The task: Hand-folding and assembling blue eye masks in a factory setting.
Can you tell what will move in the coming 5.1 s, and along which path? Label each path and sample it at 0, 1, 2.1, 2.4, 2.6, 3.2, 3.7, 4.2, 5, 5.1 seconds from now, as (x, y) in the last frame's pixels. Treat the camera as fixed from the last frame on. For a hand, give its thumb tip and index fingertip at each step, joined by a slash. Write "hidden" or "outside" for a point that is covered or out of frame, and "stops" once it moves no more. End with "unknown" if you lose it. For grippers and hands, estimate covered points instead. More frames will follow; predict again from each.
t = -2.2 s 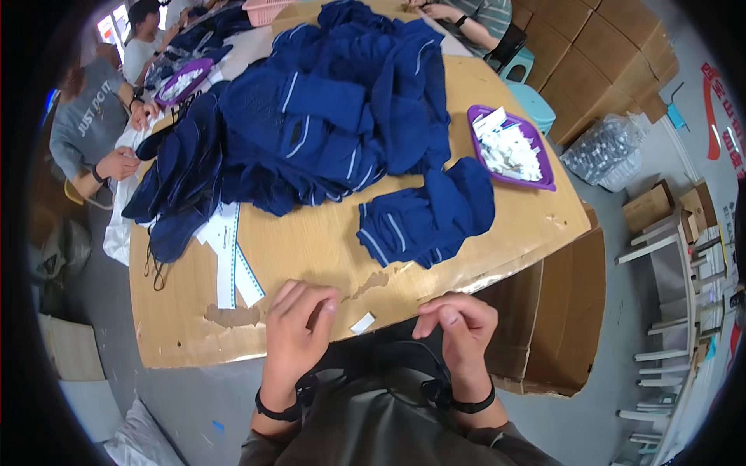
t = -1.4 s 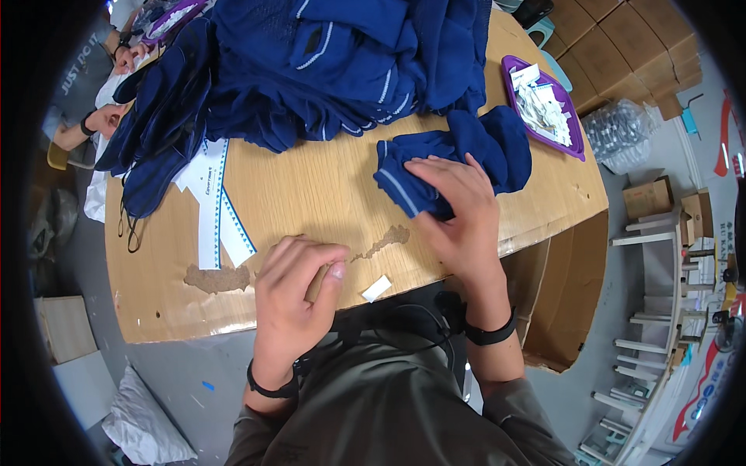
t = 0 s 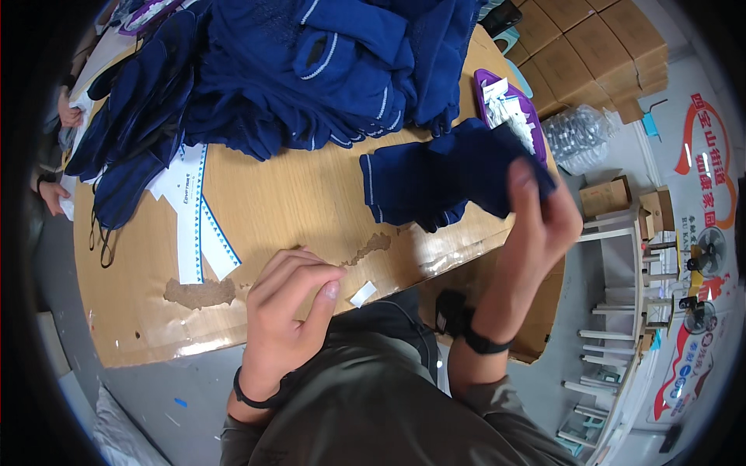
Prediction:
navy blue sock: (495, 167) (351, 310) (351, 316) (361, 331) (371, 333) (372, 337) (376, 327) (379, 331) (384, 349) (383, 348)
left hand: (326, 279)/(332, 269) (322, 355)/(321, 346) (324, 354)/(328, 324) (328, 341)/(342, 325) (347, 354)/(358, 330) (356, 359)/(349, 347) (338, 336)/(354, 322) (341, 342)/(353, 329) (342, 328)/(350, 324) (344, 330)/(349, 325)
right hand: (508, 170)/(510, 159) (373, 385)/(364, 374) (385, 296)/(399, 273) (391, 310)/(393, 279) (398, 313)/(389, 279) (393, 325)/(387, 307) (401, 320)/(401, 309) (399, 325)/(399, 322) (450, 356)/(437, 344) (450, 358)/(437, 347)

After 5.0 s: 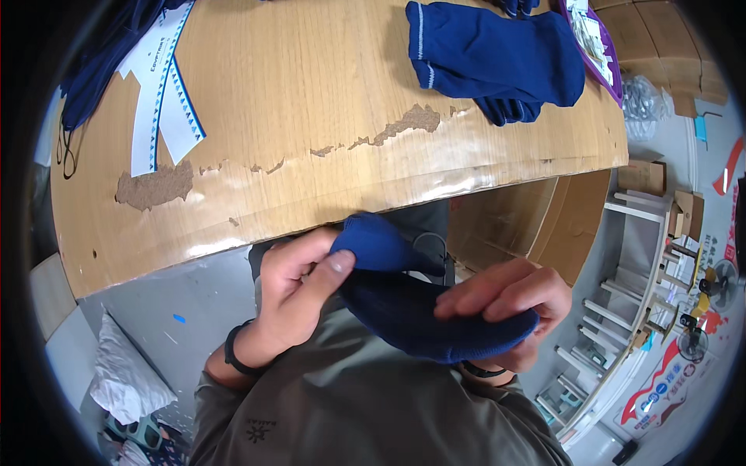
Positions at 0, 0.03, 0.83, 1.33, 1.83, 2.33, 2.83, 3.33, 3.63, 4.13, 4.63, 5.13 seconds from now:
navy blue sock: (402, 303) (401, 301) (334, 236) (323, 291) (360, 281) (330, 276) (330, 280) (331, 283) (332, 283) (347, 297) (355, 301) (343, 295)
left hand: (342, 254)/(354, 248) (344, 257)/(353, 250) (336, 274)/(302, 256) (317, 315)/(304, 287) (331, 301)/(332, 276) (286, 307)/(295, 253) (318, 311)/(312, 268) (325, 314)/(318, 270) (313, 308)/(314, 269) (330, 317)/(333, 281) (332, 323)/(340, 279) (318, 317)/(324, 289)
right hand: (499, 328)/(482, 304) (500, 332)/(481, 308) (371, 216)/(378, 213) (351, 276)/(351, 254) (387, 289)/(392, 272) (355, 279)/(364, 265) (348, 288)/(358, 273) (344, 291)/(354, 273) (353, 292)/(364, 259) (364, 305)/(371, 272) (371, 309)/(380, 281) (367, 302)/(381, 274)

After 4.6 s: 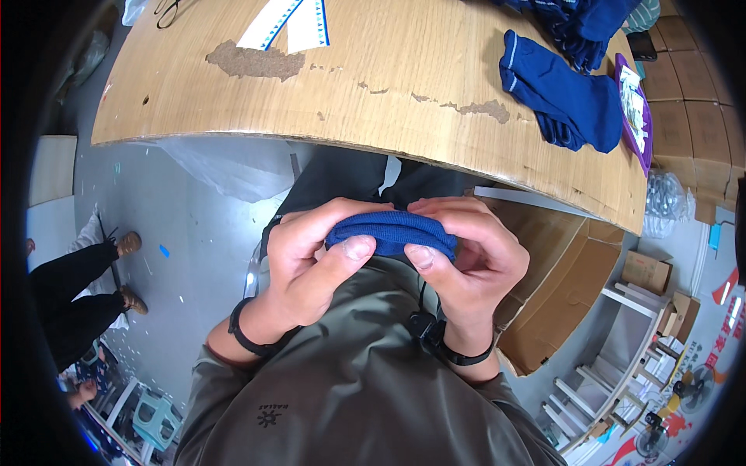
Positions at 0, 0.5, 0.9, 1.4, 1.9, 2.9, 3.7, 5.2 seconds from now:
navy blue sock: (390, 234) (384, 220) (353, 235) (371, 256) (353, 270) (417, 205) (405, 175) (397, 98)
left hand: (365, 239)/(375, 219) (352, 229)/(366, 209) (325, 228)/(327, 209) (342, 237)/(347, 214) (330, 255)/(337, 224) (394, 267)/(400, 241) (341, 262)/(350, 212) (288, 106)/(299, 70)
right hand: (402, 248)/(425, 218) (402, 239)/(425, 215) (371, 239)/(386, 217) (373, 256)/(390, 229) (358, 260)/(368, 242) (464, 156)/(465, 154) (494, 112)/(485, 113) (501, 117)/(501, 123)

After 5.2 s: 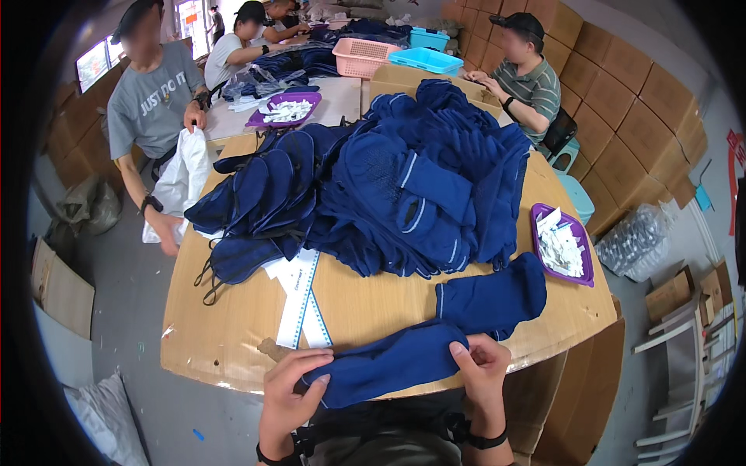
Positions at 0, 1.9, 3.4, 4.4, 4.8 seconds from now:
navy blue sock: (387, 363) (392, 369) (391, 367) (385, 371) (402, 383)
left hand: (326, 378)/(328, 361) (334, 378)/(326, 364) (322, 376)/(325, 368) (337, 386)/(328, 384) (352, 402)/(341, 389)
right hand: (453, 346)/(455, 347) (453, 351)/(458, 355) (453, 348)/(465, 352) (439, 365)/(454, 359) (446, 387)/(464, 400)

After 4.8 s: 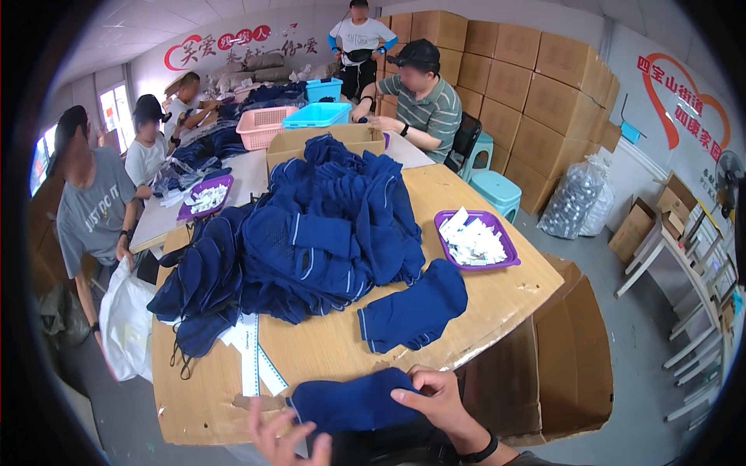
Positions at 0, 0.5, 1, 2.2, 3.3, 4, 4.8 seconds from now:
navy blue sock: (353, 401) (346, 432) (374, 438) (389, 446) (375, 447) (382, 447) (399, 443)
left hand: (316, 426)/(299, 415) (369, 461)/(359, 435) (387, 459)/(387, 443) (355, 440)/(366, 436) outside/(345, 465) outside/(388, 464) outside
right hand: (393, 394)/(417, 402) outside/(377, 463) (400, 460)/(393, 443) (386, 447)/(388, 437) (371, 444)/(369, 441) (375, 443)/(379, 441) (396, 434)/(401, 434)

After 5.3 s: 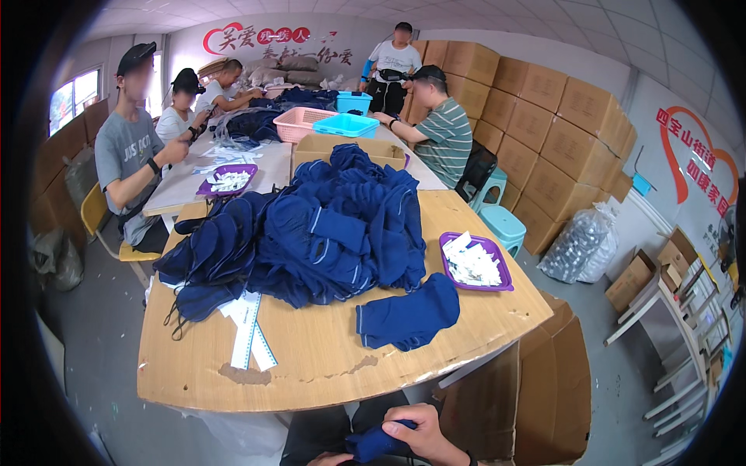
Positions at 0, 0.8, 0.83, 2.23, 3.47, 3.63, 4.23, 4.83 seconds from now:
navy blue sock: (378, 440) (378, 439) (378, 439) (379, 443) (375, 447) (375, 446) (377, 433) (376, 410)
left hand: outside/(359, 459) outside/(372, 465) outside/(372, 465) outside/(356, 460) outside/(329, 464) outside (336, 465)/(316, 433) (340, 451)/(338, 442)
right hand: (381, 425)/(385, 429) (378, 423)/(384, 430) (378, 423)/(384, 430) (379, 429)/(380, 433) (371, 430)/(372, 435) (369, 429)/(370, 434) (378, 411)/(377, 417) (377, 391)/(377, 404)

